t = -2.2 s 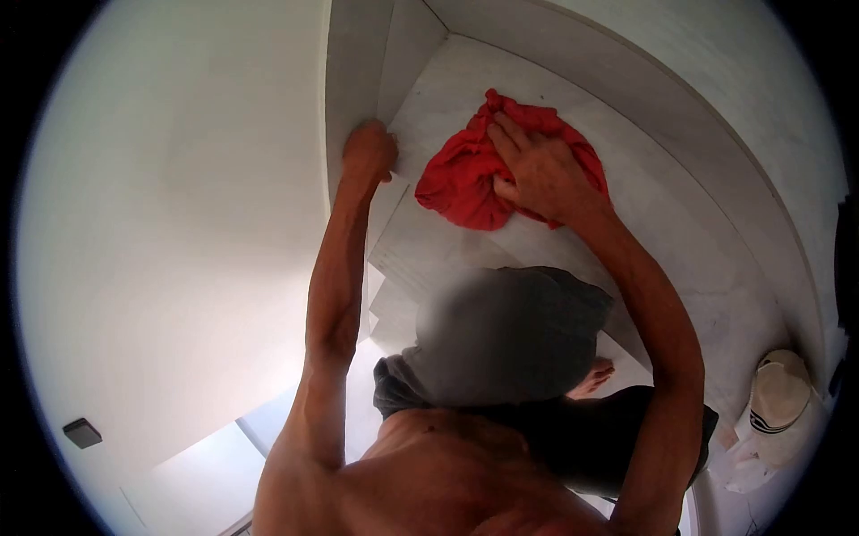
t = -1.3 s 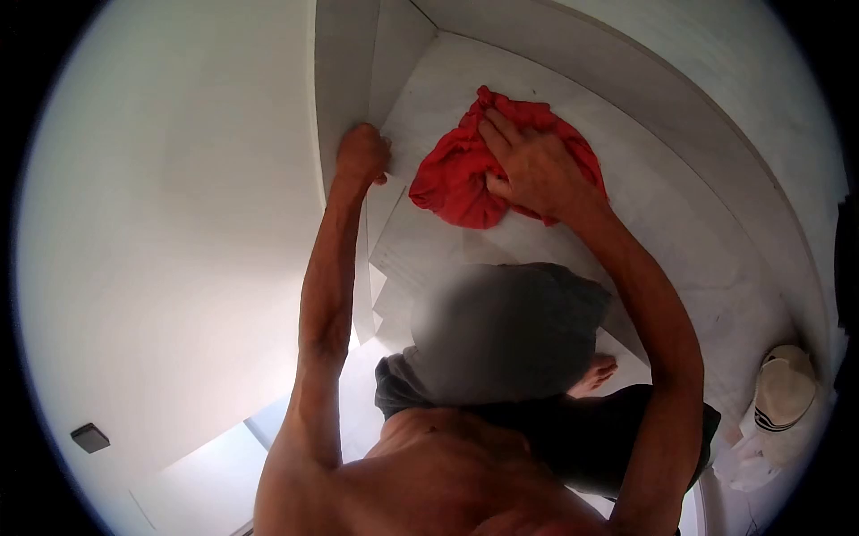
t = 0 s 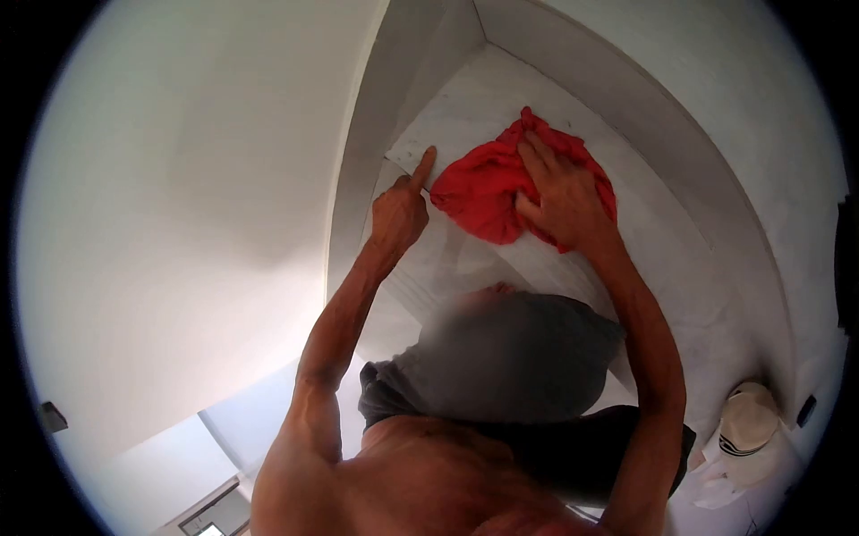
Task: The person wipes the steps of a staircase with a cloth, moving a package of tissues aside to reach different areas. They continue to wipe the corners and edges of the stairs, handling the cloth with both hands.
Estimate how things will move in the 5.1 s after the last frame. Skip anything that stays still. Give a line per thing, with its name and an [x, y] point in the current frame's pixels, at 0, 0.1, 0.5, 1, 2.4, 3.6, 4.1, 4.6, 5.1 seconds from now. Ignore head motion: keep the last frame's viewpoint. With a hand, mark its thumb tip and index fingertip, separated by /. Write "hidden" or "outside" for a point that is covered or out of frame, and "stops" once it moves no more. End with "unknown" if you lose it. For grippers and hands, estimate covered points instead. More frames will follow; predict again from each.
red cloth: [521, 185] [522, 184] [451, 174] [486, 198] [459, 182] [451, 183] [439, 169] [447, 176] [456, 178]
left hand: [411, 196]/[429, 156] [415, 194]/[429, 158] [418, 201]/[421, 172] [474, 231]/[475, 189] [425, 216]/[410, 169] [418, 211]/[402, 167] [402, 190]/[390, 151] [417, 208]/[403, 167] [424, 192]/[416, 160]
right hand: [518, 194]/[525, 143] [519, 201]/[525, 147] [428, 200]/[428, 172] [490, 216]/[477, 181] [437, 208]/[429, 182] [420, 206]/[419, 176] [408, 184]/[407, 159] [417, 195]/[412, 172] [427, 189]/[422, 168]

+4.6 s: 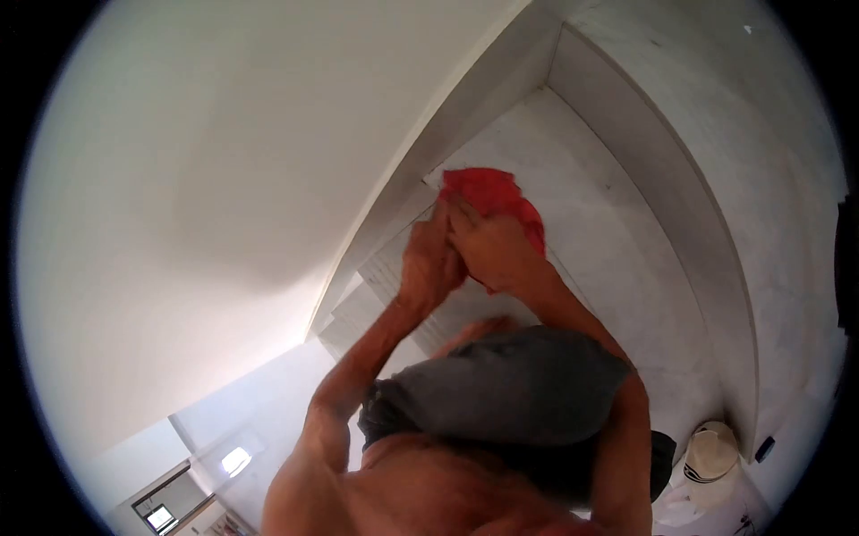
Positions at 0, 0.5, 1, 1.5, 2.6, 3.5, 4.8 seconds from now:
red cloth: [487, 218] [497, 222] [489, 214] [486, 230] [469, 219] [488, 253] [468, 234]
left hand: [448, 243]/[442, 200] [462, 230]/[462, 197] [456, 213]/[456, 182] [481, 232]/[465, 190] [451, 197]/[446, 165] [459, 237]/[448, 201] [450, 221]/[436, 182]
right hand: [456, 233]/[454, 208] [465, 228]/[463, 204] [463, 211]/[461, 185] [500, 188]/[510, 177] [465, 174]/[474, 177] [462, 210]/[470, 206] [440, 192]/[449, 192]

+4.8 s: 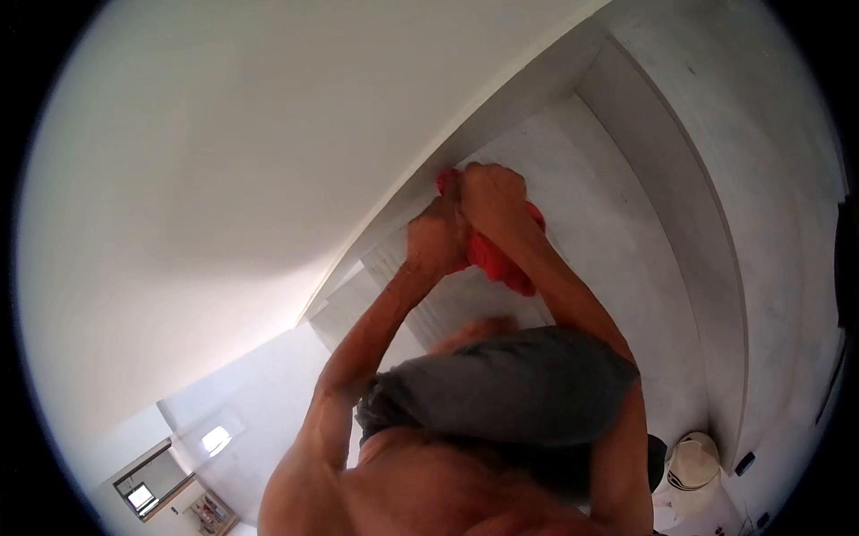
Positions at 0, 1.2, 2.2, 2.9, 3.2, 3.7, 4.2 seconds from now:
red cloth: [486, 234] [489, 241] [488, 223] [505, 228] [521, 280] [613, 294] [605, 243]
left hand: [468, 220]/[458, 178] [479, 221]/[473, 185] [479, 195]/[473, 161] [487, 197]/[483, 163] [533, 257]/[527, 225] [644, 271]/[638, 263] [644, 230]/[632, 213]
right hand: [461, 190]/[470, 190] [490, 203]/[495, 200] [492, 170]/[495, 169] [508, 172]/[509, 172] [544, 242]/[548, 233] [673, 279]/[669, 277] [645, 241]/[645, 243]

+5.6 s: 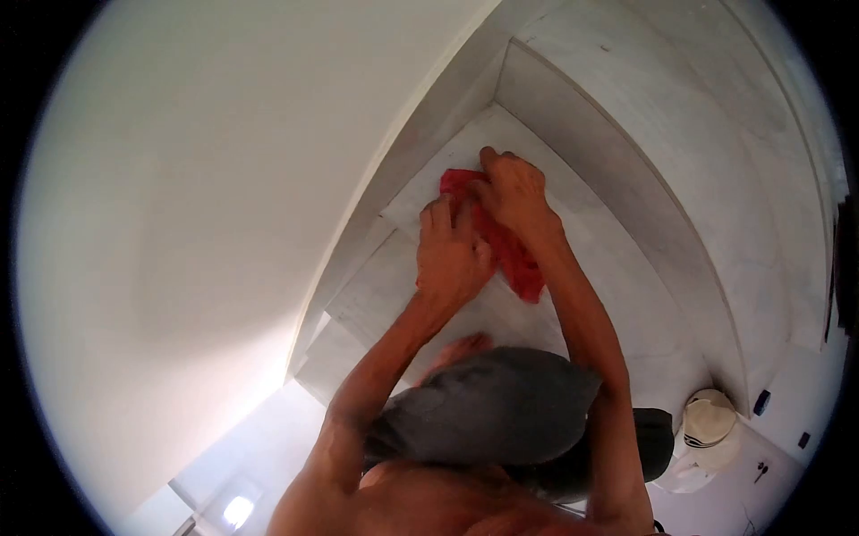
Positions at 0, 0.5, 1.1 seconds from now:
red cloth: [486, 233] [460, 233] [472, 243]
left hand: [475, 235]/[466, 199] [452, 210]/[443, 186] [453, 220]/[439, 193]
right hand: [480, 180]/[492, 172] [462, 178]/[471, 176] [452, 177]/[463, 180]

